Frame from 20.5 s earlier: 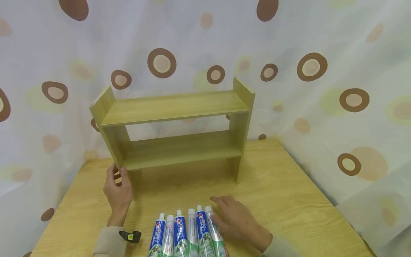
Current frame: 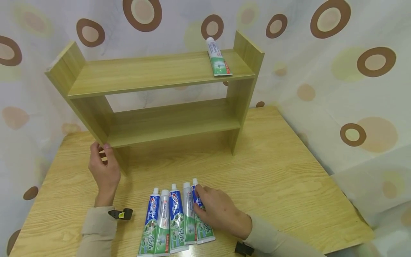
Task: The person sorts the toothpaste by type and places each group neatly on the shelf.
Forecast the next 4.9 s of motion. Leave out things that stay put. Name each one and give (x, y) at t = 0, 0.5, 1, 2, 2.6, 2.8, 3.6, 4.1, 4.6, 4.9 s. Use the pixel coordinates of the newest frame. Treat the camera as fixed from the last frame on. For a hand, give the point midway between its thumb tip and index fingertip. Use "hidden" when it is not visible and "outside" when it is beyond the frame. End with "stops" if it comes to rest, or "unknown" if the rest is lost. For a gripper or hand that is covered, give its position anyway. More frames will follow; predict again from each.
blue and green toothpaste tube: (201, 211) (201, 211) (202, 211) (201, 210) (201, 210) (201, 207) (205, 189) (208, 180) (212, 174) (214, 167)
right hand: (201, 198) (200, 197) (201, 199) (201, 202) (201, 200) (201, 198) (208, 185) (212, 176) (216, 169) (218, 163)

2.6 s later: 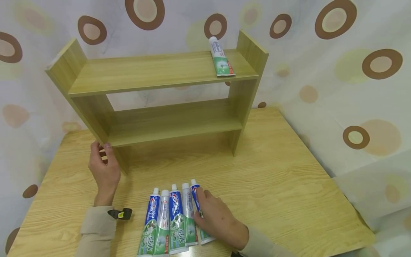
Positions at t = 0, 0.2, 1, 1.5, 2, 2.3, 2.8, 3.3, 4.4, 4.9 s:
blue and green toothpaste tube: (201, 211) (201, 208) (206, 190) (209, 181) (213, 175) (216, 168) (219, 157) (222, 151) (223, 131) (222, 126)
right hand: (201, 201) (202, 199) (209, 186) (213, 177) (217, 170) (220, 164) (223, 153) (225, 147) (227, 127) (226, 122)

